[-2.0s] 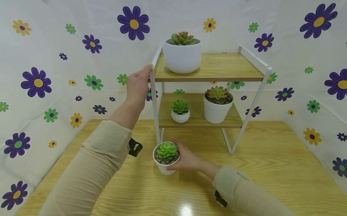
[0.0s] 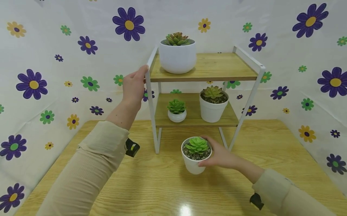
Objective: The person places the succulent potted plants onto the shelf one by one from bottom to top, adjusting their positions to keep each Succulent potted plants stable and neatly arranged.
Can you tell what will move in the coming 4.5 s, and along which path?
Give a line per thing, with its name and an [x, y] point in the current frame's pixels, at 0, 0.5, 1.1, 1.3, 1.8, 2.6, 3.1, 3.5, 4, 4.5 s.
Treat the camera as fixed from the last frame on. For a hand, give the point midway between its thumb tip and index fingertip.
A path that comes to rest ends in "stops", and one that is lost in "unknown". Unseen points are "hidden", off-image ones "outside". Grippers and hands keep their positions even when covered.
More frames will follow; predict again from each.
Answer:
bright green succulent in tapered white pot: [196, 156] [203, 154] [210, 148] [212, 145] [219, 130] [238, 100] [243, 79] [247, 63] [246, 55] [238, 53]
right hand: [192, 146] [197, 145] [203, 139] [205, 136] [214, 120] [233, 90] [239, 70] [244, 54] [244, 48] [235, 45]

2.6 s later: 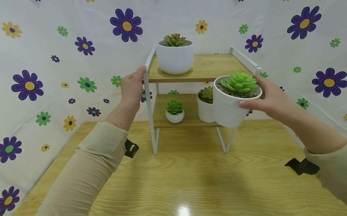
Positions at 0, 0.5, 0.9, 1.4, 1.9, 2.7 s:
bright green succulent in tapered white pot: [235, 100] [240, 80] [244, 64] [243, 56] [235, 54] [231, 52]
right hand: [230, 91] [236, 71] [240, 55] [240, 49] [232, 46] [227, 44]

